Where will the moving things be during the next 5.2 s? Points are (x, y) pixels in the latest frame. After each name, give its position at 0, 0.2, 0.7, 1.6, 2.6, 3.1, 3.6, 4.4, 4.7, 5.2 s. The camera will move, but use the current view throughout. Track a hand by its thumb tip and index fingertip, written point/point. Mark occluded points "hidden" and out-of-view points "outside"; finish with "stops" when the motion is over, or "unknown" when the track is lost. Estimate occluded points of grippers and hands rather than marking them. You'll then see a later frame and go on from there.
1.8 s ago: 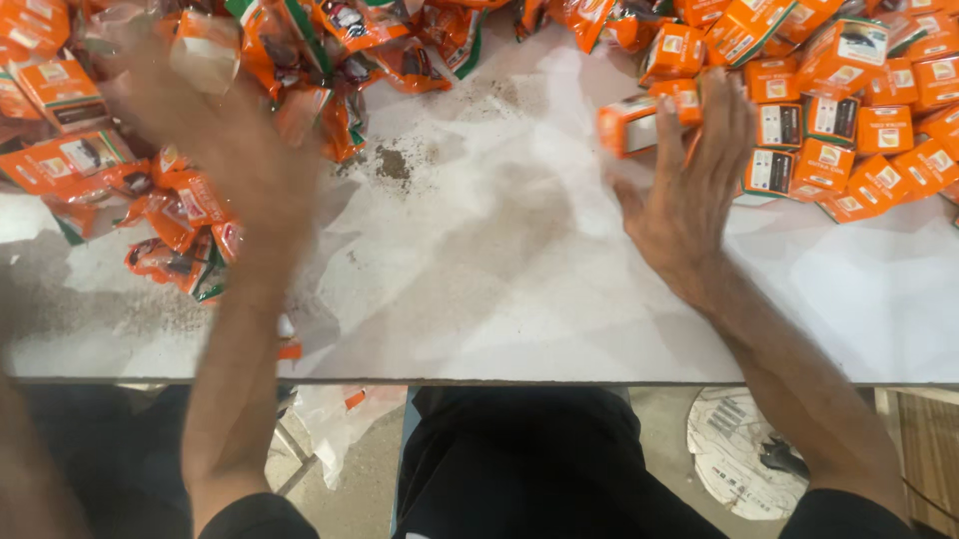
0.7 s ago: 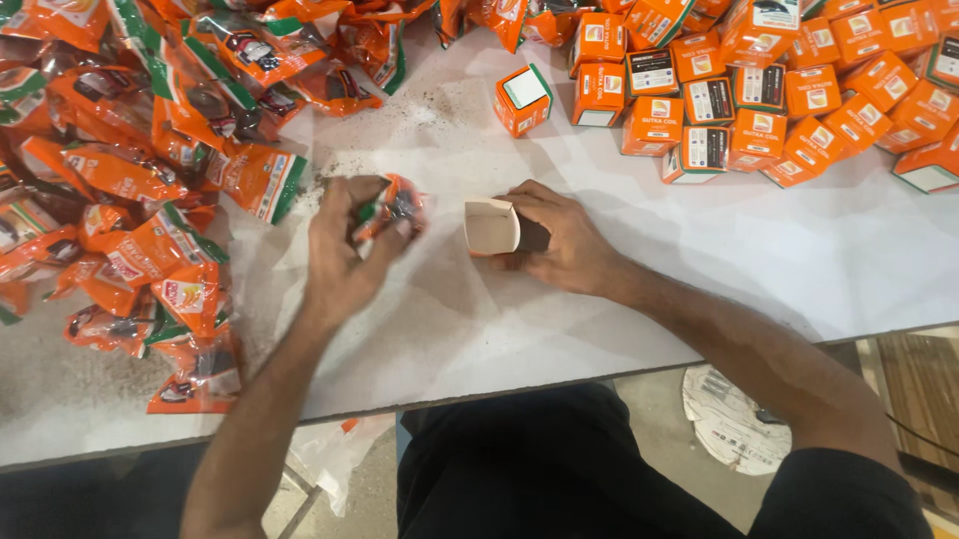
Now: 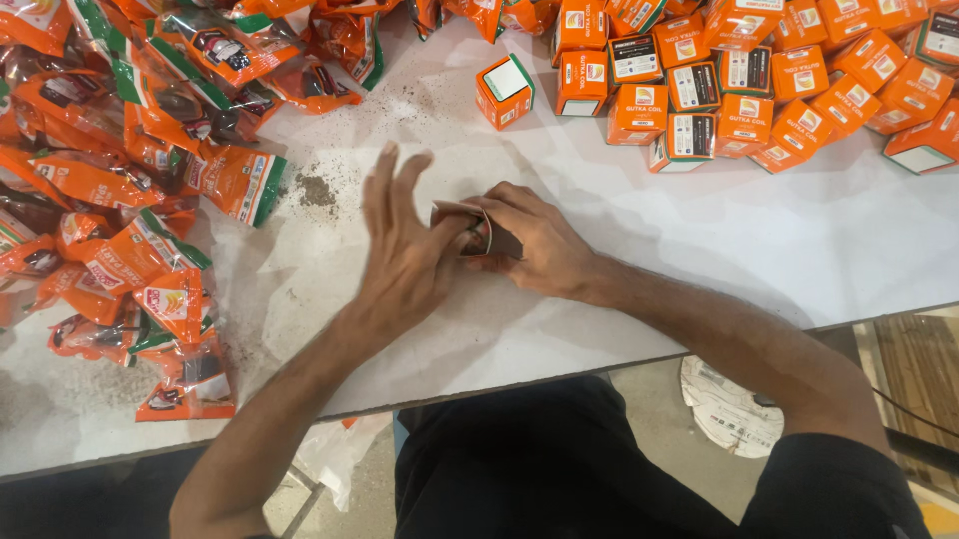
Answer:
small orange carton: (505, 93) (505, 93) (505, 93) (505, 93) (534, 13) (524, 12) (522, 17) (518, 25) stops
small orange carton: (462, 229) (464, 230) (461, 229) (473, 228) (520, 72) (498, 68) (495, 71) (489, 77) stops
small orange carton: hidden hidden hidden hidden outside hidden hidden (464, 202) (469, 208) (464, 212)
small orange carton: hidden hidden hidden hidden hidden hidden (121, 185) (121, 185) (121, 185) (363, 112)
small orange carton: hidden hidden hidden hidden hidden hidden hidden (83, 236) (83, 236) (86, 136)
orange and green plastic pouch: (187, 382) (187, 382) (187, 382) (187, 382) (187, 382) (187, 382) (187, 382) (187, 382) (236, 365) (228, 217)
left hand: (460, 240)/(467, 218) (456, 222)/(440, 186) (437, 218)/(461, 208) (473, 259)/(468, 241) outside unknown
right hand: (472, 268)/(461, 201) (475, 263)/(486, 182) (481, 265)/(469, 224) (483, 251)/(499, 201) (522, 105)/(538, 45) (496, 113)/(505, 45) (399, 134)/(446, 5) (467, 239)/(475, 167) (466, 242)/(476, 172) (465, 248)/(475, 182)

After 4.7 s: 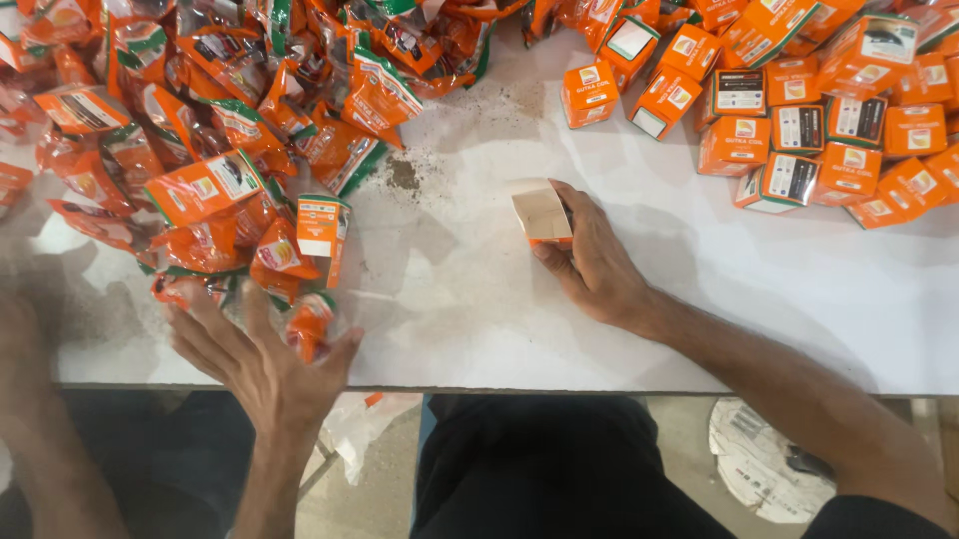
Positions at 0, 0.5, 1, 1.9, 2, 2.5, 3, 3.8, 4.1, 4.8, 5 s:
small orange carton: (544, 216) (538, 219) (553, 248) (533, 244) (538, 254) (529, 242) (528, 242) (541, 250) (663, 130) (779, 74) (779, 74)
small orange carton: (321, 237) (464, 110) (483, 109) (483, 109) (483, 109) (483, 109) (483, 109) (483, 109) (483, 109) (542, 248) (539, 243)
small orange carton: (205, 187) (226, 98) (261, 175) stops
orange and green plastic pouch: hidden hidden (475, 161) (528, 258) (533, 253) (529, 240) hidden hidden hidden hidden hidden
orange and green plastic pouch: hidden hidden hidden (379, 190) (379, 190) (379, 190) (379, 190) (379, 190) (391, 203) (415, 230) (465, 259)
orange and green plastic pouch: (309, 325) (327, 191) (346, 210) stops
left hand: (358, 322)/(261, 272) (476, 190)/(377, 83) (466, 187)/(456, 151) (537, 272)/(538, 245) (545, 268)/(540, 242) (523, 228)/(518, 220) (527, 237)/(530, 230) (528, 289)/(521, 275) (464, 130)/(491, 96) (419, 247)/(419, 207) (458, 293)/(466, 260)
right hand: (535, 248)/(557, 182) (533, 253)/(553, 191) (543, 281)/(562, 219) (549, 283)/(550, 230) (541, 282)/(546, 230) (539, 281)/(559, 215) (546, 273)/(544, 236) (543, 277)/(556, 229) (624, 182)/(675, 119) (539, 280)/(541, 220) (537, 282)/(548, 222)

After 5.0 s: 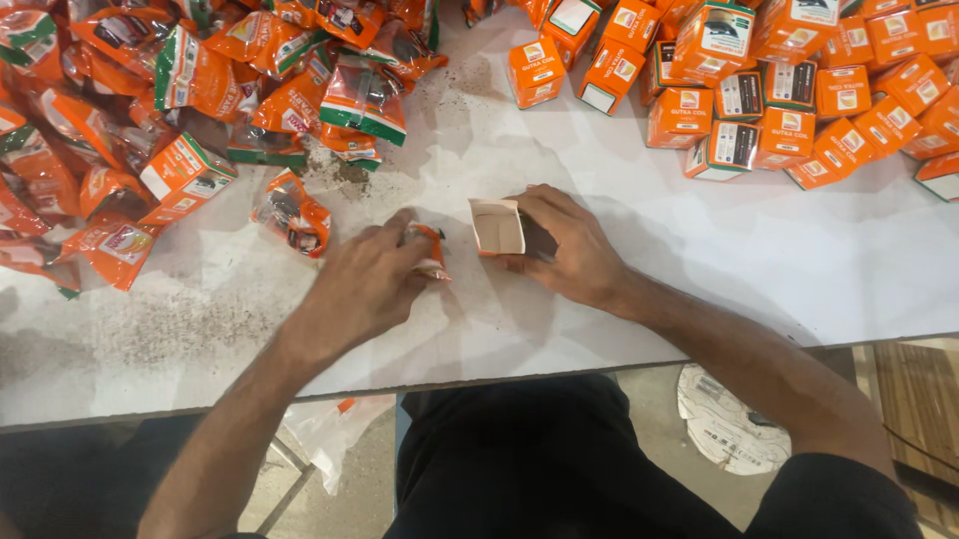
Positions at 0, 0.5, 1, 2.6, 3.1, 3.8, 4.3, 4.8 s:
small orange carton: (498, 228) (502, 232) (499, 220) (502, 226) (619, 122) (632, 130) stops
small orange carton: hidden hidden hidden hidden hidden (488, 260) (484, 240) (482, 245)
orange and green plastic pouch: (424, 252) (504, 239) (501, 227) hidden hidden hidden hidden hidden
orange and green plastic pouch: (292, 214) (292, 214) (292, 214) (292, 214) (292, 214) (292, 214) (378, 253) (494, 260)
left hand: (420, 287)/(426, 253) (507, 251)/(500, 228) (496, 231)/(489, 202) (496, 253)/(498, 230) unknown
right hand: (500, 268)/(506, 207) (510, 271)/(514, 211) (501, 263)/(517, 210) (505, 255)/(537, 220) (546, 185)/(594, 134) (503, 274)/(499, 203) (493, 271)/(490, 212) (498, 270)/(491, 214)

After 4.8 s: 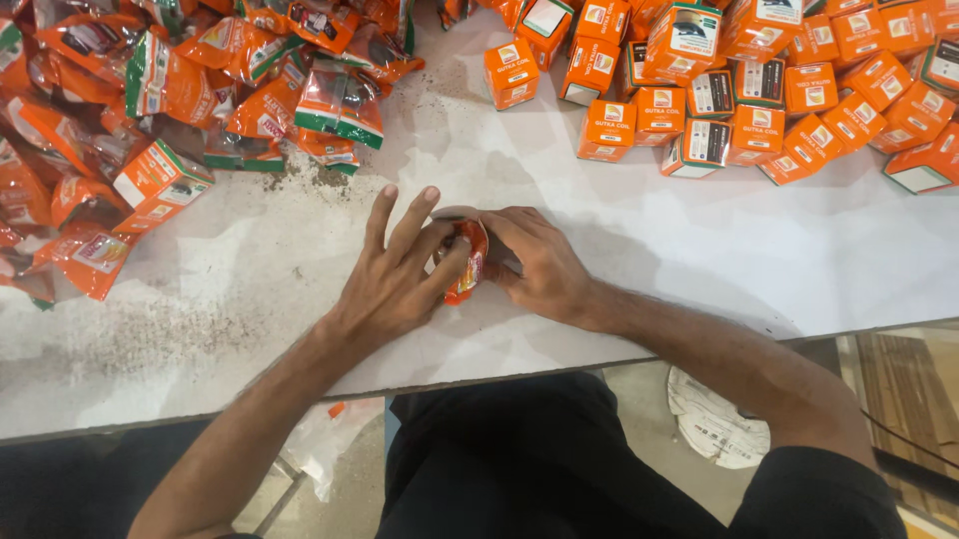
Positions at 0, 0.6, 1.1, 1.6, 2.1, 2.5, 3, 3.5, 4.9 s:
small orange carton: (465, 247) (462, 232) (457, 234) (469, 237) (473, 241) (576, 113) (525, 119) stops
small orange carton: (160, 184) (160, 184) (160, 184) (160, 184) (160, 184) (143, 160) (453, 235) (449, 251) (444, 235)
orange and green plastic pouch: (463, 260) (463, 232) (455, 239) hidden hidden hidden hidden hidden hidden
orange and green plastic pouch: (244, 153) (244, 153) (244, 153) (244, 153) (244, 153) (244, 153) (244, 153) (258, 186) (448, 237)
left hand: (444, 265)/(457, 246) (459, 240)/(443, 189) (436, 249)/(459, 222) (458, 253)/(466, 216) (466, 282)/(467, 260) (234, 198)/(185, 127) (348, 197)/(349, 163) (280, 180)/(232, 113) (446, 240)/(436, 226)
right hand: (481, 272)/(471, 215) (480, 272)/(490, 201) (484, 273)/(460, 223) (489, 273)/(480, 241) (488, 271)/(494, 217) (529, 165)/(569, 102) (482, 262)/(478, 194) (465, 288)/(467, 225) (470, 272)/(455, 225)

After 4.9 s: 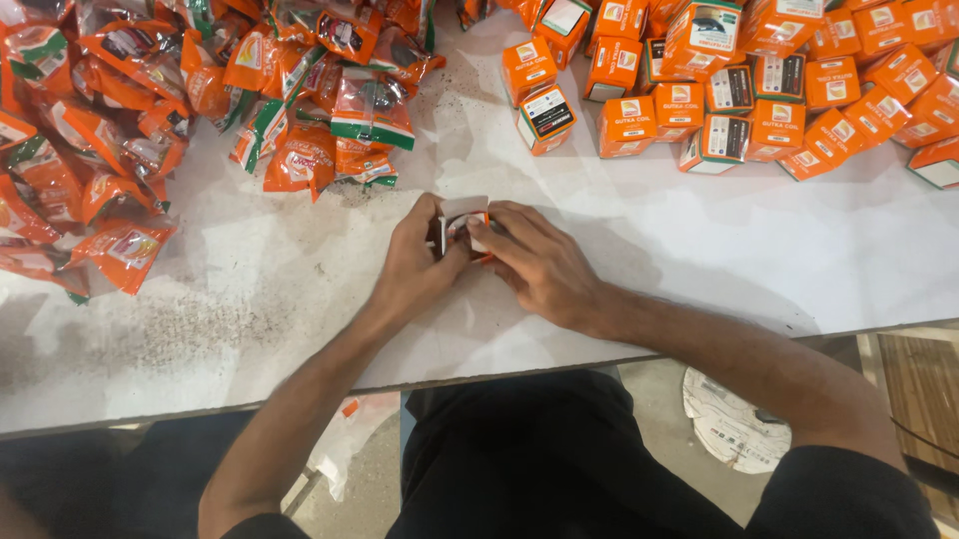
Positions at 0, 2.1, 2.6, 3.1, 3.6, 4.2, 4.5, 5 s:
small orange carton: hidden hidden (467, 241) (488, 255) (496, 246) (476, 233) (462, 238) (456, 233)
orange and green plastic pouch: (301, 159) (301, 159) (303, 142) (448, 268) (421, 258) (461, 250) (445, 247) (437, 241)
left hand: (464, 238)/(454, 224) (306, 80)/outside (332, 188)/(321, 131) (445, 284)/(443, 277) (483, 280)/(463, 237) (462, 266)/(468, 253) (464, 249)/(435, 196) (454, 234)/(448, 223)
right hand: (488, 269)/(474, 222) (480, 248)/(495, 169) (475, 279)/(465, 210) (497, 276)/(490, 225) (505, 274)/(494, 220) (477, 280)/(482, 225) (475, 282)/(480, 224) (485, 269)/(468, 220)

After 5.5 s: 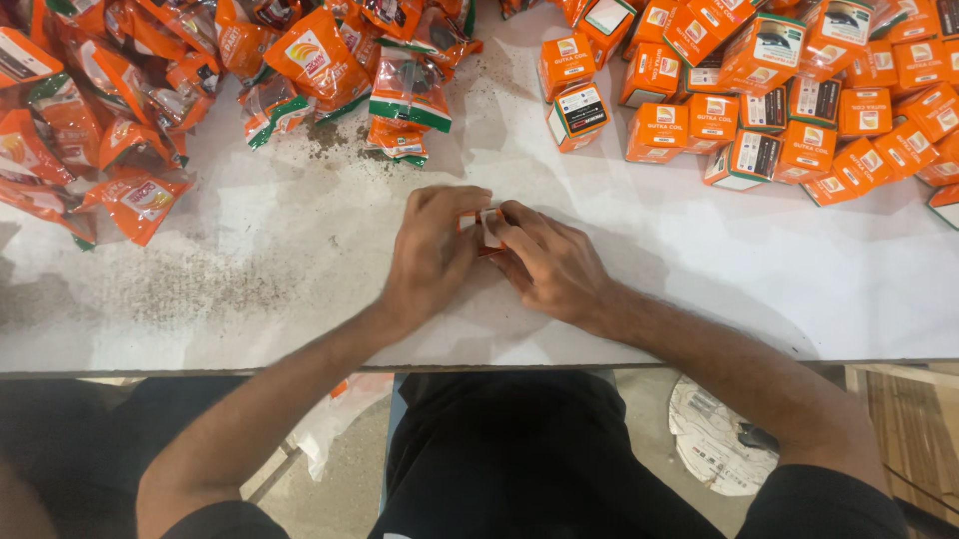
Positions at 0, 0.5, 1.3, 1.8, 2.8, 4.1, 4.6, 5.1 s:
small orange carton: (607, 21) (607, 21) outside (606, 23) stops
small orange carton: (566, 64) (566, 64) (577, 25) (566, 33) stops
small orange carton: (658, 133) (658, 133) (680, 118) stops
small orange carton: (578, 117) (578, 117) (612, 106) (634, 100) (620, 111) stops
small orange carton: (485, 232) (490, 234) (571, 85) stops
small orange carton: hidden hidden hidden outside (508, 221) (498, 224) (497, 214) (506, 232)
orange and green plastic pouch: (411, 90) (411, 90) (411, 90) (411, 90) (428, 154) (501, 223) (499, 219) hidden
orange and green plastic pouch: (399, 139) (399, 139) (399, 139) (399, 139) (459, 139) (393, 159) stops
left hand: (463, 234)/(476, 198) (482, 254)/(478, 241) unknown
right hand: (497, 263)/(493, 227) (494, 263)/(514, 225) (565, 109)/(573, 44) (529, 137)/(543, 102) (508, 259)/(523, 196) (505, 261)/(522, 202) (511, 258)/(510, 218) (520, 259)/(527, 230)

